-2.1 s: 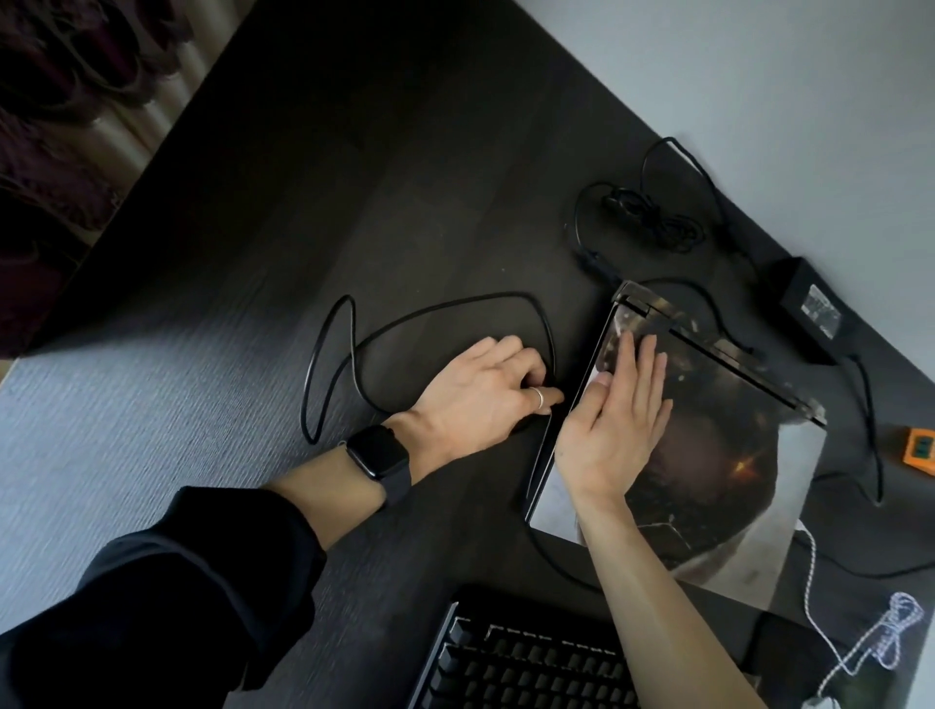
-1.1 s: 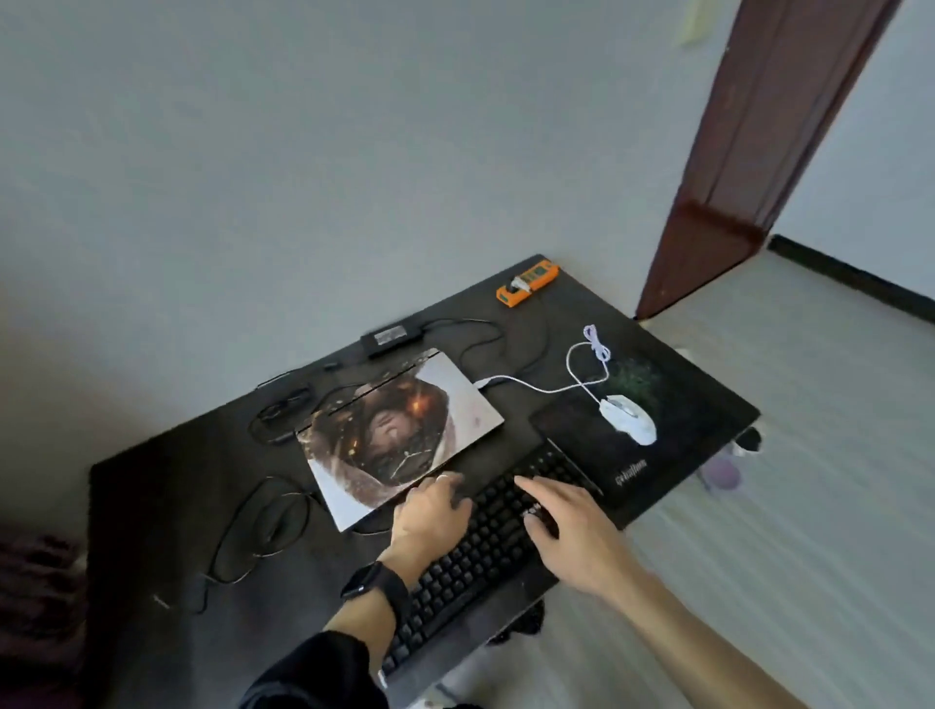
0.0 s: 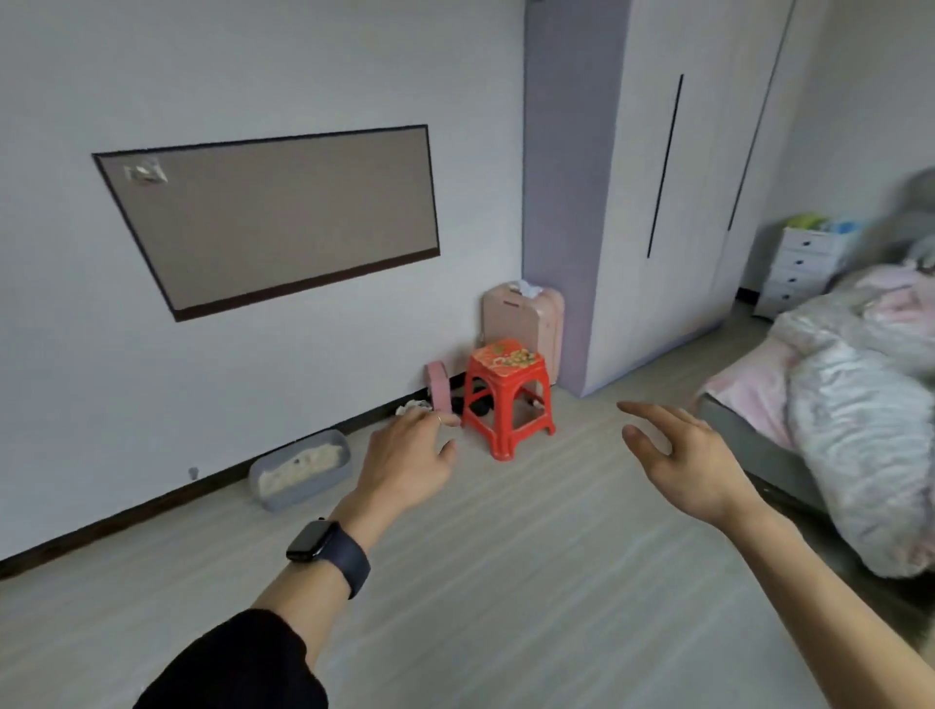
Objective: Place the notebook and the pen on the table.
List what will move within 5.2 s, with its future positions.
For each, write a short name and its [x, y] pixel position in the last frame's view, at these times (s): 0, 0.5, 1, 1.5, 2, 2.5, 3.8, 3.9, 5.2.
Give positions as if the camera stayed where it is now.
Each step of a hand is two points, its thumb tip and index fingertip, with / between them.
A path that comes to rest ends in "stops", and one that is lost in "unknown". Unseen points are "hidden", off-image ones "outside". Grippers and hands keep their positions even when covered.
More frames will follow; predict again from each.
white plastic drawer: [808, 243] [808, 243] [808, 243] [808, 243] [808, 243] [808, 243] [808, 243] [808, 243] [830, 245]
left hand: [452, 440]/[456, 421] [585, 294]/[588, 288] [585, 252]/[588, 248] [634, 223]/[638, 221] [685, 240]/[687, 242] [721, 242]/[722, 245] [806, 210]/[805, 215] [813, 208]/[812, 213] [830, 234]/[828, 244]
right hand: [628, 430]/[618, 406] [689, 309]/[687, 298] [658, 252]/[656, 247] [693, 232]/[694, 230] [729, 247]/[727, 248] [763, 242]/[763, 244] [832, 208]/[831, 211] [838, 206]/[837, 209] [853, 232]/[857, 232]

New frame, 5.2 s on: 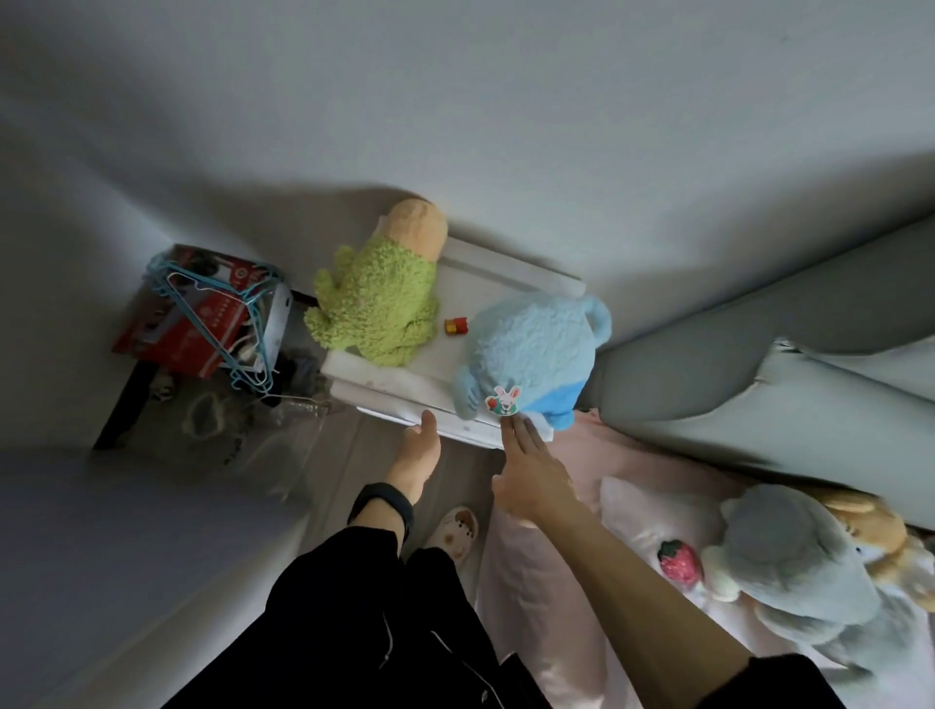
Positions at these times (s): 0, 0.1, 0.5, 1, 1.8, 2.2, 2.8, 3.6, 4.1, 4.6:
purple illustrated notebook: hidden hidden [402, 431] [402, 431] [402, 431] [400, 438] [405, 456] [302, 604] [287, 550] [227, 574]
black pen: hidden hidden hidden [446, 435] [446, 435] [453, 433] [466, 495] [424, 569] [440, 461] [426, 506]
white plastic drawer: [435, 420] [435, 419] [423, 433] [418, 466] [423, 471] [423, 471] [423, 471] [435, 476] [452, 444] [440, 442]
left hand: [424, 407]/[430, 430] [426, 408]/[428, 429] [418, 452]/[431, 481] [391, 513]/[394, 526] [408, 436]/[379, 423] [404, 425]/[358, 393] [390, 430]/[385, 444] [279, 572]/[283, 581] [264, 524]/[268, 536] [217, 541]/[219, 577]
right hand: [499, 471]/[509, 412] [501, 472]/[509, 412] [495, 480]/[513, 412] [490, 494]/[511, 413] [452, 427]/[466, 429] [455, 446]/[469, 452] [464, 497]/[461, 505] [411, 553]/[403, 570] [427, 443]/[416, 460] [419, 483]/[412, 494]

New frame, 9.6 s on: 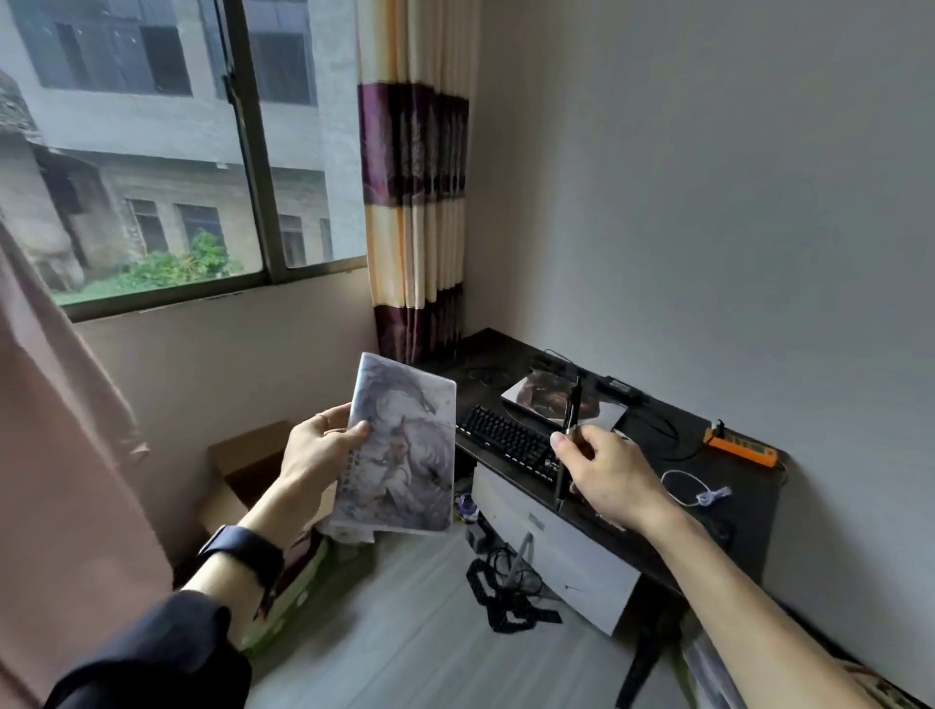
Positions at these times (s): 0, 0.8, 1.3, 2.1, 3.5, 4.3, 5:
purple illustrated notebook: [399, 444] [421, 351] [428, 376] [432, 384] [433, 386] [436, 375] [436, 375]
black pen: [567, 441] [508, 353] [484, 381] [458, 390] stops
left hand: [372, 426]/[369, 407] [412, 335]/[409, 330] [421, 363]/[417, 362] [423, 371]/[424, 370] [422, 375]/[423, 372] [493, 421]/[501, 407] [493, 427]/[502, 409]
right hand: [557, 429]/[574, 465] [504, 342]/[512, 357] [481, 374]/[489, 379] [454, 385]/[461, 390] [453, 386]/[460, 391] [523, 443]/[541, 437] [542, 453]/[558, 446]

